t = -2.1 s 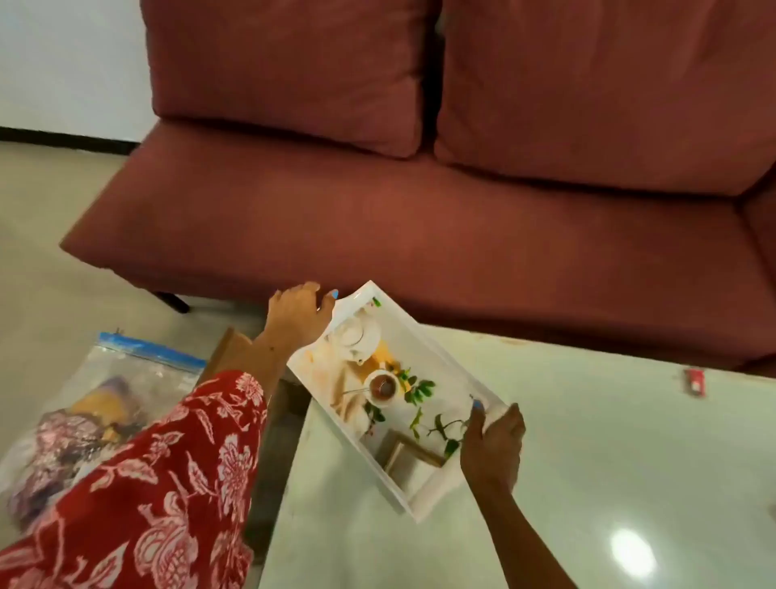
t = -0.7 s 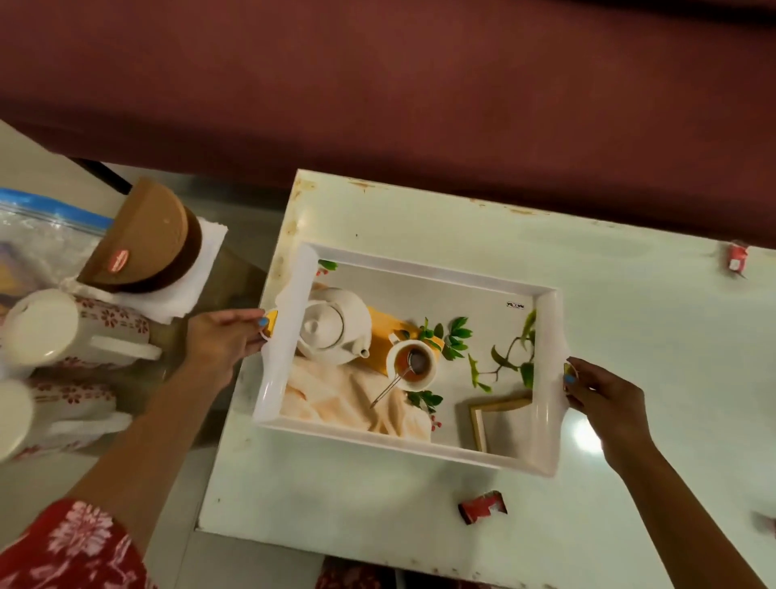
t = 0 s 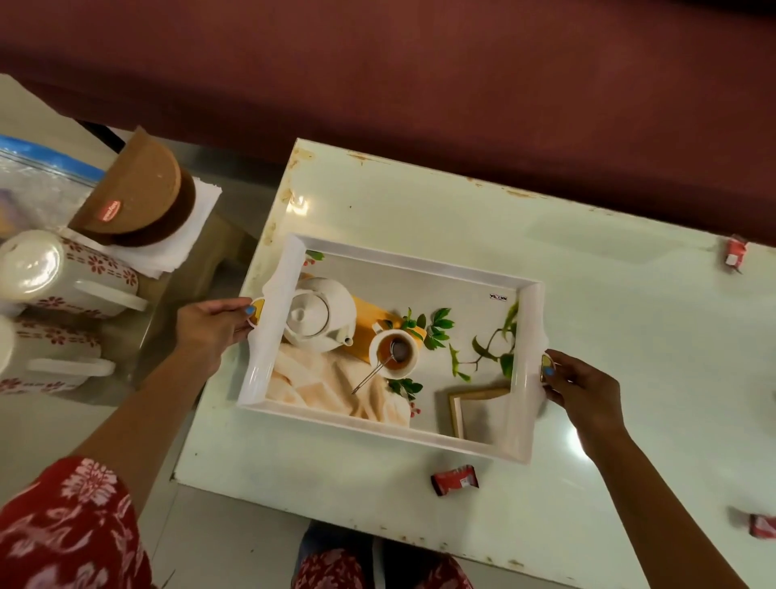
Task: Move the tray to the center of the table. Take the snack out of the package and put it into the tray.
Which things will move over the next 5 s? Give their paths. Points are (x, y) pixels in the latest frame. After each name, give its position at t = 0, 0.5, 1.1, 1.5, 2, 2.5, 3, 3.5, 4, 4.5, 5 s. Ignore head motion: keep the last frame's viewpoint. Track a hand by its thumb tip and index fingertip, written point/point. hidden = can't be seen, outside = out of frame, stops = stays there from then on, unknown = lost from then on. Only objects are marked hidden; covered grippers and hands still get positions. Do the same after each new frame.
clear zip bag with blue seal: (36, 194) (36, 194) (36, 194) outside outside (232, 110) (398, 363) (431, 369) (451, 314) (476, 419) (461, 463)
salted peanuts packet: hidden outside outside (6, 294) outside hidden hidden hidden hidden hidden hidden
left hand: (255, 307)/(252, 303) (126, 315)/(100, 275) outside outside outside outside/(142, 8) (414, 293)/(405, 277) (420, 295)/(432, 297) (336, 231)/(324, 207) (394, 353)/(395, 248) (329, 429)/(336, 343)
right hand: (544, 374)/(546, 352) (494, 284)/(511, 259) outside (54, 166)/(72, 156) outside (141, 34)/(141, 33) (406, 254)/(393, 273) (454, 284)/(436, 286) (672, 281)/(640, 287) (365, 329)/(390, 359) (388, 339)/(379, 347)

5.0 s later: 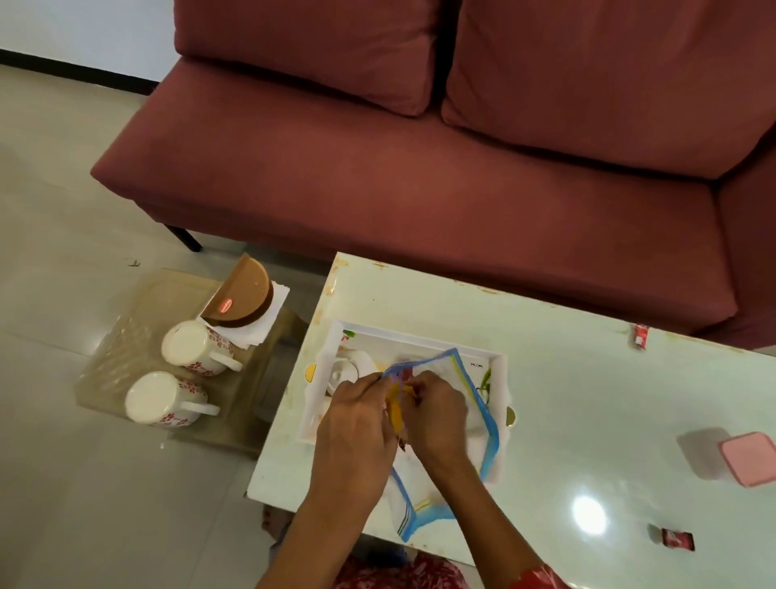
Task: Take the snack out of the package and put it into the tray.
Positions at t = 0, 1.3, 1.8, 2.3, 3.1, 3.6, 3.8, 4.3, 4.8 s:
clear zip bag with blue seal: (443, 443) (453, 428) (482, 445) (470, 461) (406, 383) (416, 402) (436, 402) (434, 451) (371, 387)
red and yellow aloo bhujia packet: (398, 413) hidden (491, 441) stops
red and yellow aloo bhujia packet: hidden (418, 391) (413, 419) (409, 442) (495, 378) (490, 382) stops
salted peanuts packet: hidden hidden hidden hidden (381, 393) (377, 390) (379, 397) (383, 412) (553, 362)
left hand: (387, 424)/(390, 387) (405, 409)/(405, 368) (413, 449)/(431, 407) (409, 459)/(426, 414) (354, 375)/(357, 347) (371, 383)/(375, 355) (385, 394)/(389, 365) (368, 431)/(375, 397) (307, 388)/(315, 364)
right hand: (407, 388)/(402, 393) (458, 403)/(455, 388) unknown

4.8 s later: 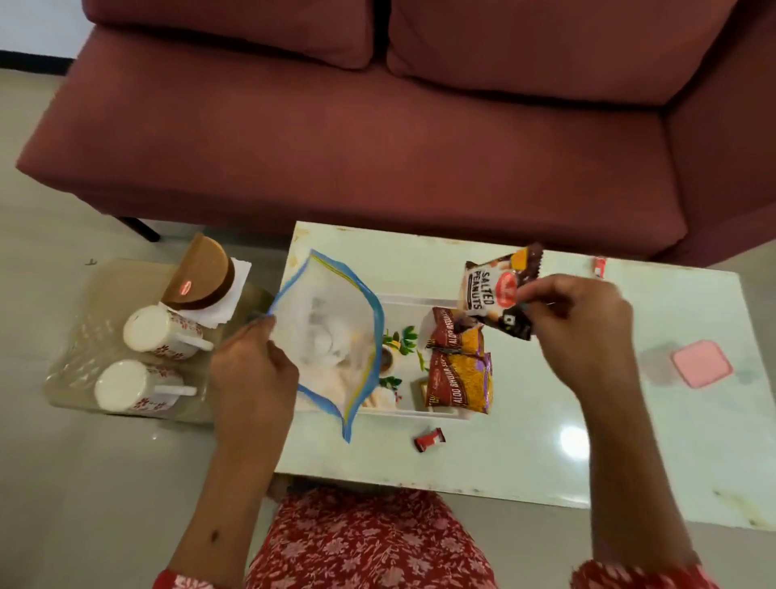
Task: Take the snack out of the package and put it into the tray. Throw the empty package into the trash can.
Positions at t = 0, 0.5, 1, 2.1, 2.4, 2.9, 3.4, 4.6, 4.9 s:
clear zip bag with blue seal: (330, 340) (348, 358) (373, 421) (588, 509) outside outside outside outside outside
salted peanuts packet: (501, 293) (436, 353) hidden (427, 357) stops
left hand: (263, 348)/(270, 325) (273, 356)/(286, 322) (326, 373)/(341, 376) (566, 505)/(593, 482) outside/(775, 542) outside outside outside outside
right hand: (525, 303)/(508, 293) (463, 351)/(456, 356) (423, 340)/(404, 350) (641, 503)/(610, 490) outside outside outside outside outside

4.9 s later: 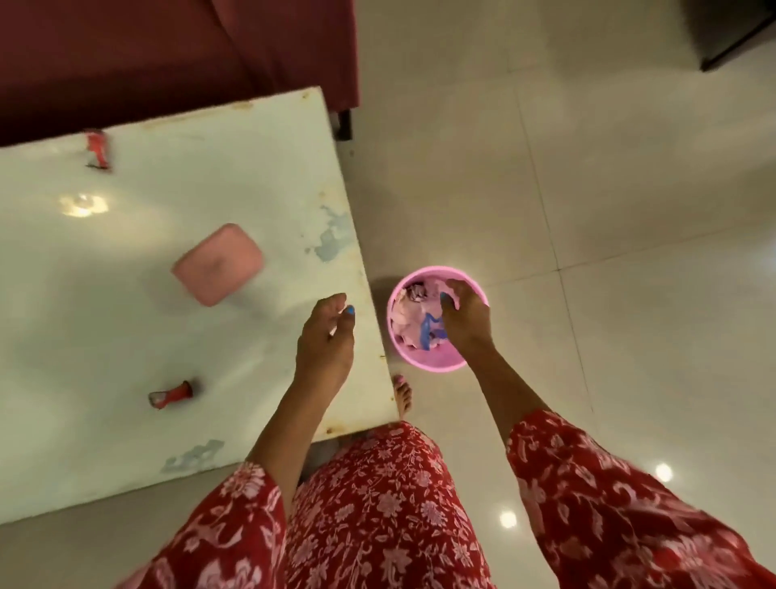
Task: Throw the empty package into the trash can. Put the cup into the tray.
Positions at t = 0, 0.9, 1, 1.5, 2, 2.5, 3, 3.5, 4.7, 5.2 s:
left hand: (345, 306)/(343, 290) outside outside outside outside outside outside outside outside outside
right hand: (448, 292)/(445, 283) outside outside outside outside outside outside outside outside outside

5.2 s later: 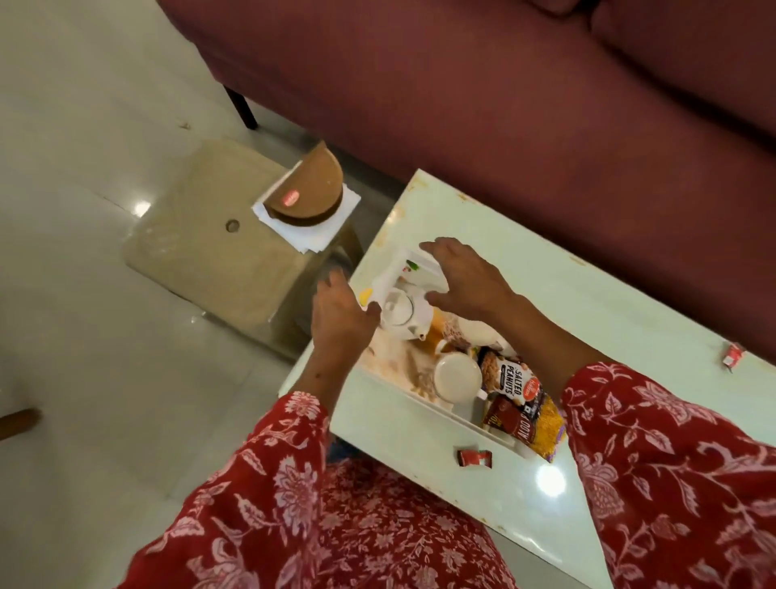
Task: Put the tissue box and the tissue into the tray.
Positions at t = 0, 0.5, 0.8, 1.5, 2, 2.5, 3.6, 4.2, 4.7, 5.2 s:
brown semicircular tissue holder: (307, 188) (310, 185) (322, 188) (344, 198) (413, 296) (408, 298) stops
stack of white tissues: (309, 227) (309, 227) (309, 227) (309, 227) (309, 227) (309, 227) (316, 217) (414, 269) (421, 275) (413, 281)
left hand: (375, 304)/(337, 271) (287, 213)/(277, 186) (300, 212)/(286, 179) (322, 206)/(318, 190) (394, 309)/(401, 299) (388, 305)/(389, 290) (308, 227)/(290, 213) (396, 272)/(397, 268) (405, 287)/(411, 283) (400, 307)/(405, 300)
right hand: (425, 295)/(424, 242) (318, 207)/(338, 198) (321, 194)/(334, 209) (345, 177)/(351, 175) (417, 298)/(427, 285) (414, 305)/(429, 288) (312, 231)/(323, 229) (411, 285)/(408, 288) (421, 296)/(418, 292) (411, 304)/(408, 299)

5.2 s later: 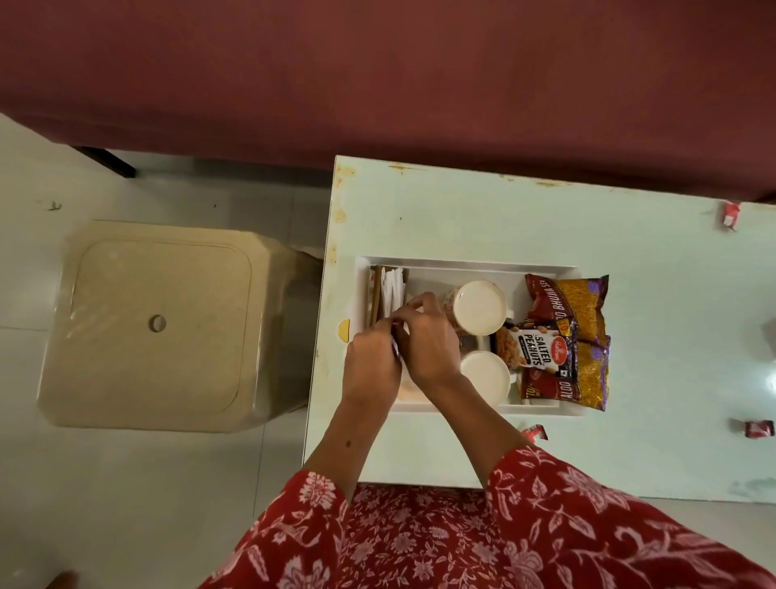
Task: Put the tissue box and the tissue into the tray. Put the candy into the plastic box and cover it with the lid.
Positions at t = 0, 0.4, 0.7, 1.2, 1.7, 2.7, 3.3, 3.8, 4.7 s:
white printed serving tray: (467, 338) (467, 338) (467, 338) (466, 338) (467, 340) (646, 345) (633, 343) (642, 348) (642, 348)
stack of white tissues: (390, 295) (385, 319) stops
left hand: (391, 335)/(392, 322) (369, 329)/(354, 317) (355, 328)/(340, 333) (348, 326)/(338, 320) (346, 332)/(345, 323) (527, 340)/(545, 331) (517, 340)/(561, 336) (525, 320)/(511, 320) outside
right hand: (401, 325)/(395, 319) (529, 332)/(529, 323) (646, 355)/(634, 347) (608, 346)/(590, 333) (601, 353)/(587, 335) (771, 363)/(753, 348) (749, 360)/(729, 348) outside/(769, 344) outside

